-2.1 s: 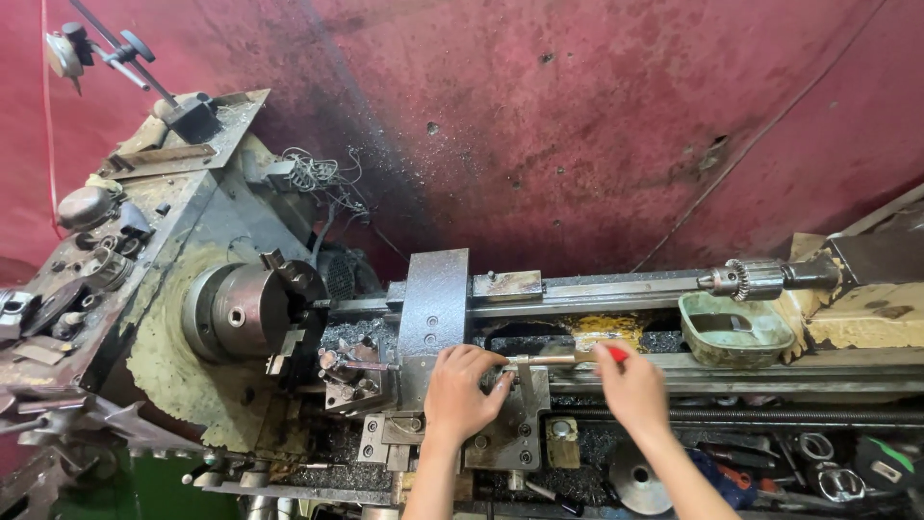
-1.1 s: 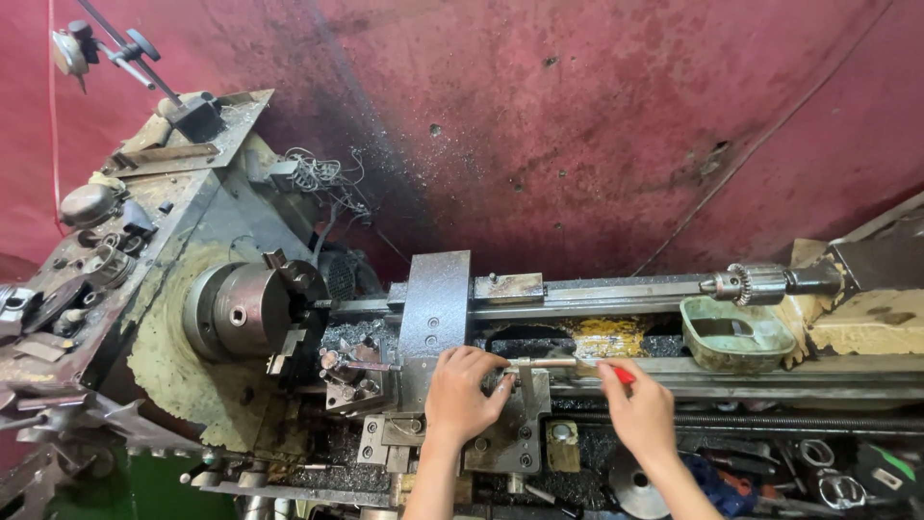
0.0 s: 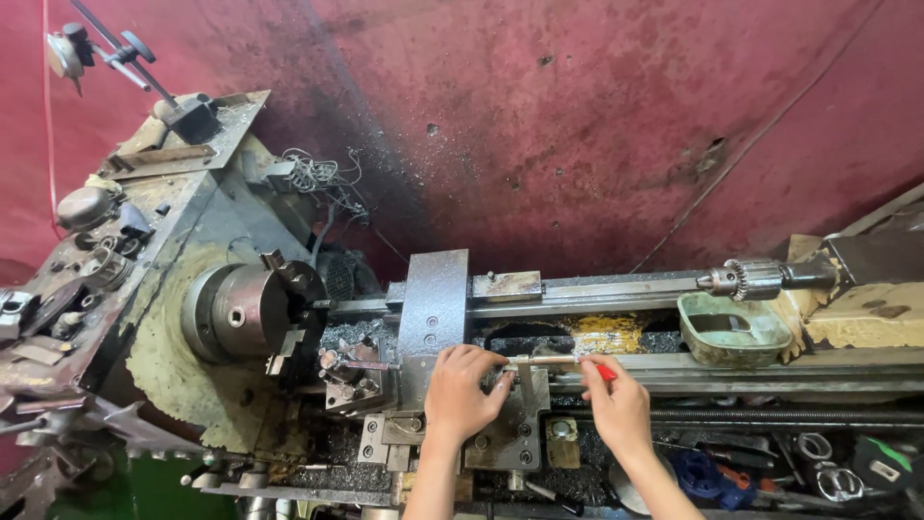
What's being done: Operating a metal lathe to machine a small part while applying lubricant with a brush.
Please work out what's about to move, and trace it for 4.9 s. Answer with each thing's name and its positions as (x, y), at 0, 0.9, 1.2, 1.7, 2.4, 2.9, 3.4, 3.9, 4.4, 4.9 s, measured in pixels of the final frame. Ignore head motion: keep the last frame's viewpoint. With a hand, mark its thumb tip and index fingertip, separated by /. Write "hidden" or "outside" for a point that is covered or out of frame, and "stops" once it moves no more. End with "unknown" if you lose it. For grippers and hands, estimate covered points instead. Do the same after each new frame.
red-handled brush: (595, 367) (614, 373) (609, 368) (680, 362) (603, 361) (681, 367) (599, 371) (642, 374) (631, 374) (614, 376)
right hand: (586, 369)/(580, 363) (616, 377)/(613, 370) (606, 369)/(600, 364) (681, 365)/(677, 357) (600, 362)/(589, 358) (686, 366)/(685, 361) (598, 371)/(595, 363) (648, 376)/(644, 371) (630, 381)/(630, 372) (617, 382)/(615, 371)

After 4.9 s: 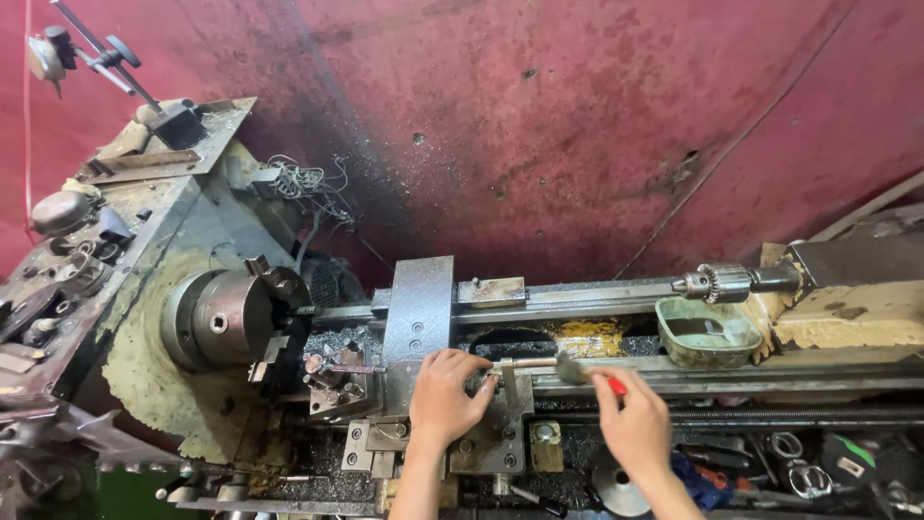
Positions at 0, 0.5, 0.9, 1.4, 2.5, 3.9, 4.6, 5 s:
red-handled brush: (593, 377) (644, 377) (585, 370) (605, 377) (587, 372) (603, 382) (623, 379) (596, 361)
right hand: (597, 383)/(594, 373) (638, 384)/(644, 375) (585, 373)/(585, 369) (606, 379)/(604, 374) (586, 373)/(584, 368) (617, 385)/(607, 381) (627, 389)/(622, 378) (608, 361)/(600, 359)

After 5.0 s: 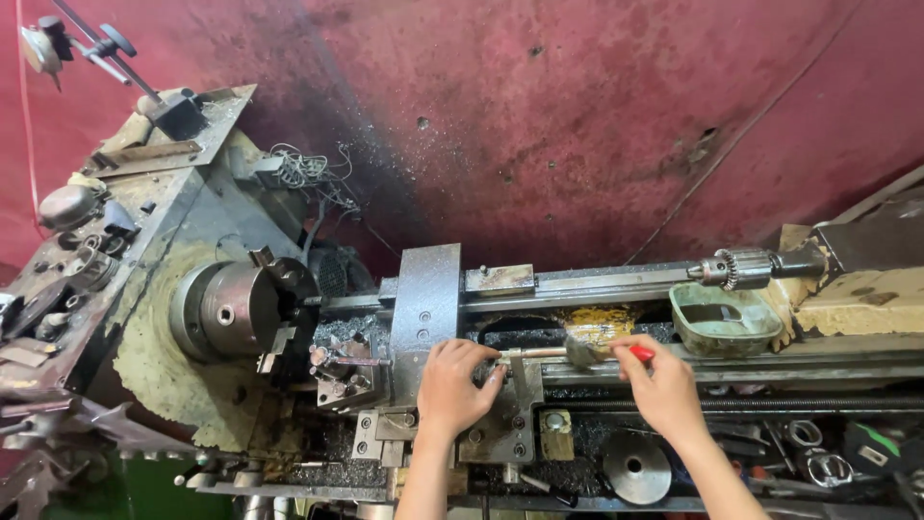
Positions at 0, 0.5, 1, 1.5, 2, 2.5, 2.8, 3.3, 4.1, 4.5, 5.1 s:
red-handled brush: (606, 351) (598, 351) (716, 340) (736, 319) (742, 322) (758, 338) (764, 341) (763, 351) (800, 360) (804, 364) (777, 373)
pale green plastic oil tub: (723, 319) (723, 319) (723, 319) (723, 319) (723, 319) (723, 319) (723, 319) (723, 319) (676, 306) (630, 260) (459, 271)
left hand: (503, 366)/(497, 358) (503, 365)/(496, 359) (503, 366)/(497, 358) (504, 366)/(498, 359) (504, 368)/(498, 360) (504, 365)/(498, 360) (499, 344)/(494, 318) (690, 355)/(665, 341) (634, 319)/(625, 314) (582, 280)/(579, 271) (433, 299)/(423, 292)
right hand: (620, 352)/(611, 350) (604, 359)/(598, 349) (714, 355)/(717, 337) (736, 325)/(742, 326) (743, 331)/(744, 325) (753, 352)/(751, 334) (768, 356)/(764, 341) (771, 366)/(765, 351) (818, 370)/(815, 354) (834, 375)/(830, 362) (802, 387)/(799, 375)

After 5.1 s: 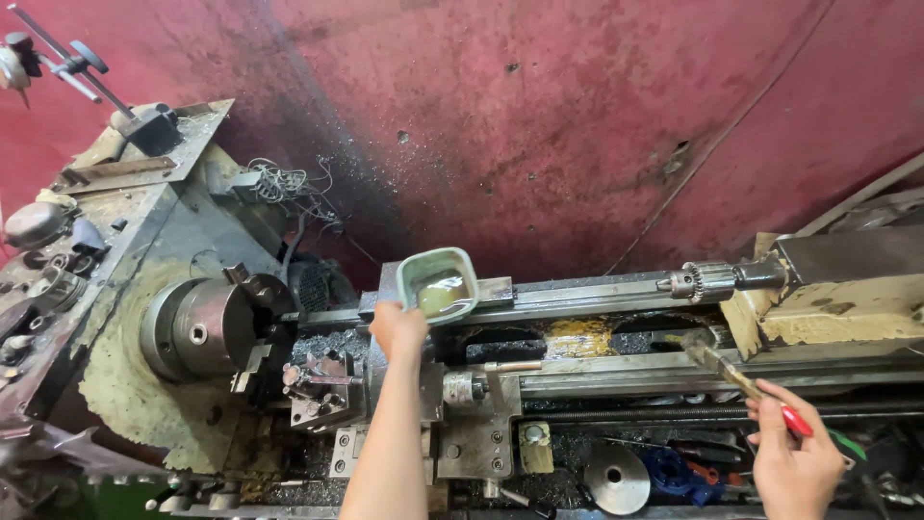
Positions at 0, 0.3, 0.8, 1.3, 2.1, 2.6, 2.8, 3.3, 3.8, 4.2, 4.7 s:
red-handled brush: (745, 384) (750, 390) (751, 389) (767, 375) (635, 376) (754, 368) (698, 376) (723, 372) (619, 378) (704, 369) (650, 372)
pale green plastic oil tub: (437, 286) (417, 291) (405, 295) stops
left hand: (411, 315)/(401, 308) (405, 327)/(391, 322) (392, 319)/(363, 327) (499, 336)/(505, 334) (521, 369)/(512, 361) (514, 373)/(511, 366) stops
right hand: (769, 398)/(766, 385) (772, 401)/(766, 389) (774, 403)/(769, 386) (775, 395)/(778, 376) (639, 383)/(637, 372) (750, 375)/(755, 364) (693, 385)/(697, 373) (722, 373)/(726, 368) (616, 386)/(617, 374) (708, 367)/(707, 363) (646, 374)/(649, 366)

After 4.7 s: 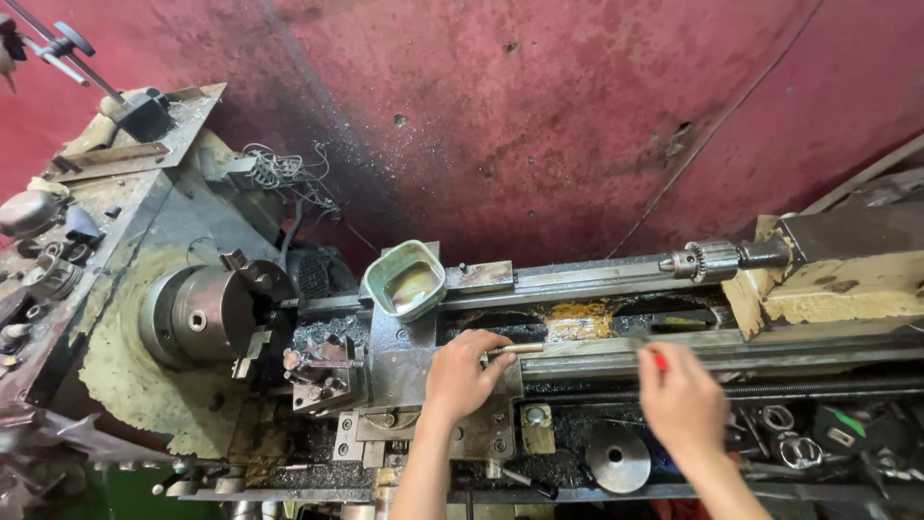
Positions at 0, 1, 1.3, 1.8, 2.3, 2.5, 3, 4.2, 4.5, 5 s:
red-handled brush: (650, 351) (748, 344) (656, 359) (586, 360) (759, 346) (694, 359) (565, 364) (803, 335) (813, 349) (771, 340)
right hand: (645, 353)/(649, 345) (751, 344)/(753, 342) (648, 365)/(654, 359) (590, 364)/(586, 358) (762, 350)/(768, 342) (685, 365)/(695, 355) (562, 367)/(559, 358) (802, 348)/(813, 334) (809, 351)/(809, 336) (767, 350)/(774, 334)

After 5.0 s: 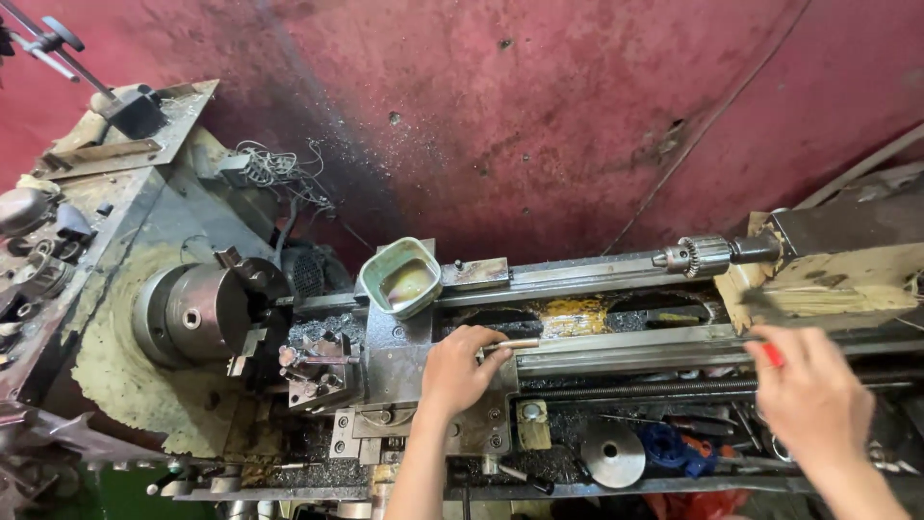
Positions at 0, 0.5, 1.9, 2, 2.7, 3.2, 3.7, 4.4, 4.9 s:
red-handled brush: (762, 334) hidden (731, 304) (720, 313) (724, 334) (710, 325) (726, 326) (724, 314) (719, 314)

